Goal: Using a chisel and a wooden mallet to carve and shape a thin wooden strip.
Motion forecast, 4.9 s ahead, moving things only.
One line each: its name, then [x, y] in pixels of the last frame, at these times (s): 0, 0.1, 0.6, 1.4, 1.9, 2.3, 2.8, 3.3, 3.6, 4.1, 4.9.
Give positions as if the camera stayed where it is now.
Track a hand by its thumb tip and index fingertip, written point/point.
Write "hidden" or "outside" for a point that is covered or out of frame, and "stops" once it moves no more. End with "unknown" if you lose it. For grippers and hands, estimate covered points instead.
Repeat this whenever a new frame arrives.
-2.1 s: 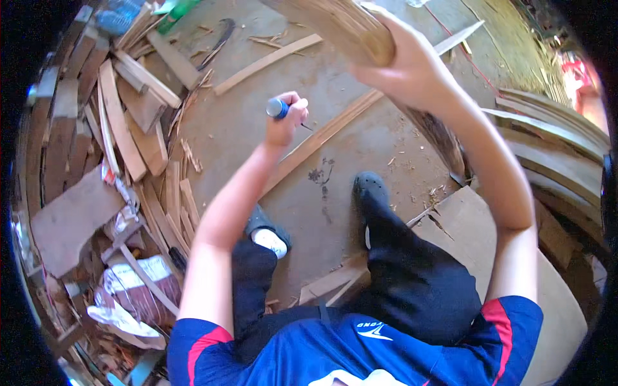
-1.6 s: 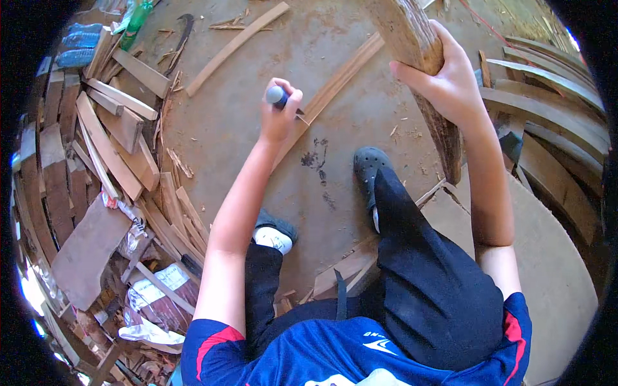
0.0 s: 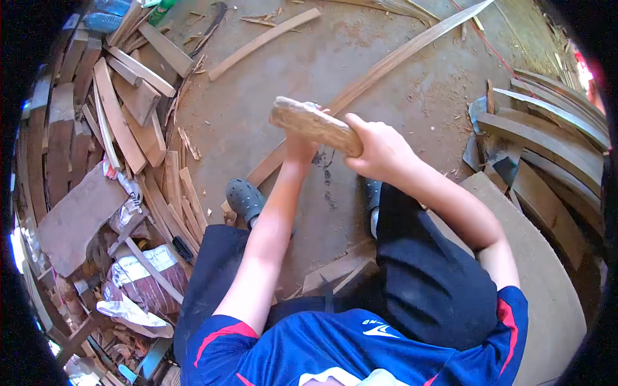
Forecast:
blue-handled chisel: hidden hidden hidden hidden hidden [293, 114] [306, 107] [318, 132] [324, 144] [332, 163] [336, 183]
thick wooden club mallet: [333, 132] [330, 116] [321, 109] [335, 126] [334, 121] [391, 91] [365, 86] [334, 119] [326, 123] [404, 100] [400, 122]
short flat wooden slat: [273, 160] [273, 160] [273, 160] [273, 160] [273, 160] [273, 160] [273, 160] [273, 160] [273, 160] [273, 160] [214, 144]
left hand: [323, 119]/[317, 111] [324, 120]/[320, 111] [321, 122]/[314, 113] [333, 123]/[327, 114] [331, 126]/[325, 117] [298, 106]/[294, 107] [314, 103]/[306, 102] [319, 118]/[314, 108] [323, 116]/[316, 106] [349, 152]/[330, 149] [246, 145]/[232, 132]
right hand: [352, 150]/[353, 119] [351, 146]/[353, 114] [346, 138]/[357, 102] [354, 152]/[357, 124] [350, 150]/[361, 120] [376, 100]/[387, 71] [366, 111]/[375, 81] [351, 140]/[355, 114] [342, 143]/[344, 118] [388, 109]/[396, 87] [392, 133]/[399, 113]

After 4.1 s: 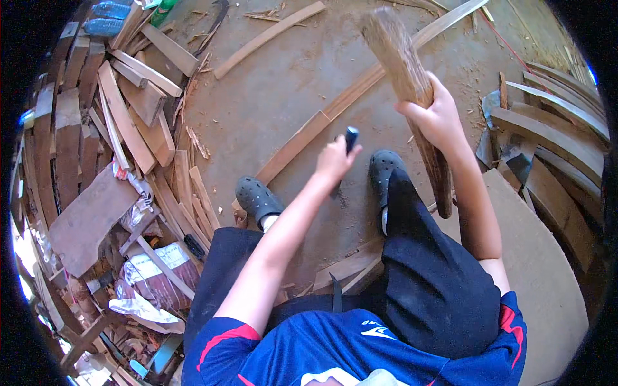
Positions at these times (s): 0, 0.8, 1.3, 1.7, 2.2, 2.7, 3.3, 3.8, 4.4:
blue-handled chisel: [345, 159] [349, 179] [349, 179] [349, 179] [349, 179] [345, 180] [313, 116] [301, 108] [302, 106]
thick wooden club mallet: [417, 96] [414, 118] [410, 113] [278, 52] [245, 98] [244, 143] [227, 153] [216, 154] [215, 161]
short flat wooden slat: [280, 158] [223, 142] [211, 166] stops
left hand: [362, 148]/[342, 145] [256, 141]/[242, 129] [295, 149]/[283, 136] [258, 106]/[288, 90] [262, 134]/[244, 110] [251, 179]/[232, 150] [240, 190]/[223, 171] [234, 185]/[222, 170] [232, 189]/[221, 175]
right hand: [401, 106]/[409, 82] [406, 130]/[412, 108] [402, 129]/[412, 110] [253, 86]/[296, 36] [314, 60]/[317, 74] [350, 154]/[374, 139] [328, 98]/[336, 102] [322, 96]/[327, 87] [311, 92]/[319, 95]

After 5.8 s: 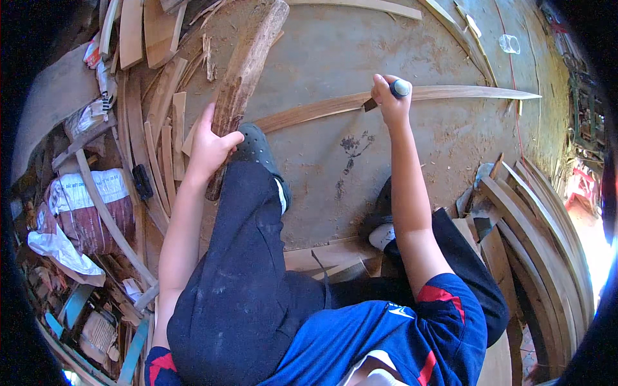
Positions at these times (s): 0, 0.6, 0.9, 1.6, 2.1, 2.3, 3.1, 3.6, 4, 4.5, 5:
blue-handled chisel: [386, 96] [392, 96] [391, 95] [376, 87] [367, 82] [367, 84] [365, 85] [364, 88] [364, 82] [366, 87] [365, 88]
thick wooden club mallet: [238, 92] [241, 93] [242, 92] [331, 69] [184, 76] [263, 50] [274, 78] [258, 56] [262, 72] [251, 43] [243, 53]
left hand: [240, 135]/[229, 105] [241, 137]/[227, 105] [243, 137]/[227, 103] [282, 160]/[259, 112] [267, 145]/[261, 133] [258, 138]/[253, 123] [258, 148]/[256, 136] [255, 144]/[248, 138] [253, 149]/[246, 137] [245, 144]/[238, 124] [249, 162]/[247, 146]
right hand: [373, 77]/[376, 93] [382, 76]/[386, 92] [383, 74]/[386, 91] [341, 68]/[349, 80] [334, 71]/[340, 78] [334, 77]/[341, 82] [329, 72]/[336, 77] [331, 72]/[336, 79] [329, 69]/[333, 74] [330, 74]/[335, 78] [332, 78]/[335, 82]

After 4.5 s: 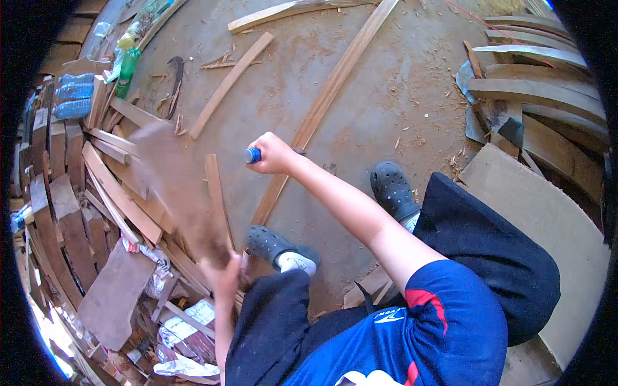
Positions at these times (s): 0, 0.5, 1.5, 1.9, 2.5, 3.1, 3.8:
blue-handled chisel: [269, 154] [271, 155] [275, 166] [279, 166] [278, 168] [285, 164] [272, 168]
thick wooden club mallet: [188, 203] [190, 211] [186, 295] [177, 316] [243, 215] [177, 309] [200, 233]
left hand: [236, 256]/[224, 248] [248, 263]/[239, 256] [253, 271]/[245, 265] [247, 270]/[232, 265] [266, 261]/[257, 255] [249, 265]/[236, 263] [246, 270]/[240, 270]
right hand: [250, 164]/[258, 161] [254, 166]/[260, 164] [260, 179]/[267, 172] [266, 179]/[271, 174] [265, 178]/[270, 172] [271, 175]/[277, 169] [254, 183]/[257, 178]

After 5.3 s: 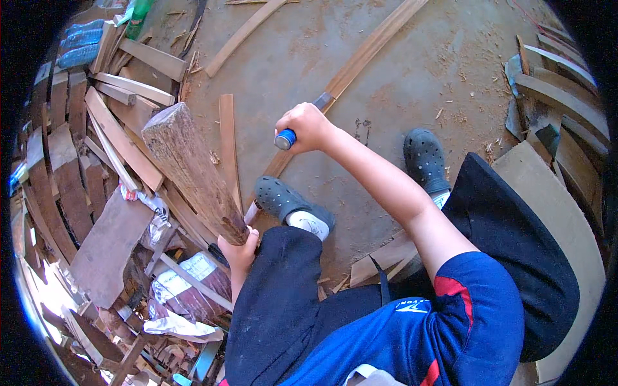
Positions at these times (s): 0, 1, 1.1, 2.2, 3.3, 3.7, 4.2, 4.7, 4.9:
blue-handled chisel: [303, 122] [291, 111] [296, 107] [299, 105] [294, 100] [290, 136] [294, 106] [292, 106] [288, 104]
thick wooden club mallet: [201, 181] [216, 193] [260, 161] [158, 184] [246, 156] [222, 172] [212, 179] [213, 173] [179, 235]
left hand: [252, 230]/[245, 228] [270, 225]/[258, 214] [275, 220]/[265, 208] [249, 224]/[239, 214] [276, 208]/[267, 204] [260, 226]/[250, 214] [260, 232]/[259, 226] [258, 229]/[256, 226] [260, 235]/[246, 230]
right hand: [285, 142]/[282, 135] [273, 125]/[276, 119] [271, 124]/[273, 119] [278, 118]/[283, 113] [273, 111]/[281, 108] [276, 155]/[275, 147] [272, 123]/[282, 115] [274, 122]/[280, 117] [270, 120]/[277, 114]

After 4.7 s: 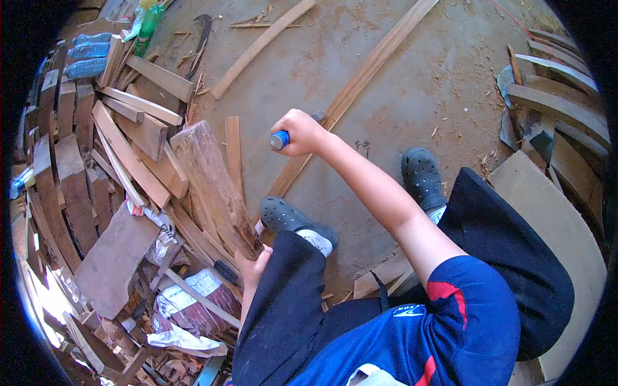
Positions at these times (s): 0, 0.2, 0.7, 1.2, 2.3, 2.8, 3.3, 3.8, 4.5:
blue-handled chisel: [295, 130] [292, 129] [284, 121] [285, 118] [290, 113] [297, 110] hidden hidden [338, 114]
thick wooden club mallet: [220, 193] [187, 251] [190, 234] [248, 170] [203, 166] [217, 158] [273, 148] [257, 142] [247, 187]
left hand: [264, 247]/[261, 244] [265, 253]/[252, 247] [266, 241]/[259, 236] [268, 232]/[261, 226] [252, 231]/[249, 230] [259, 229]/[251, 221] [271, 233]/[258, 221] [270, 231]/[258, 217] [275, 234]/[270, 225]
right hand: [278, 145]/[284, 140] [275, 143]/[281, 137] [265, 131]/[274, 129] [263, 130]/[270, 127] [275, 124]/[284, 120] [281, 122]/[292, 118] [282, 117]/[293, 114] [279, 116]/[291, 113] [346, 99]/[355, 111]

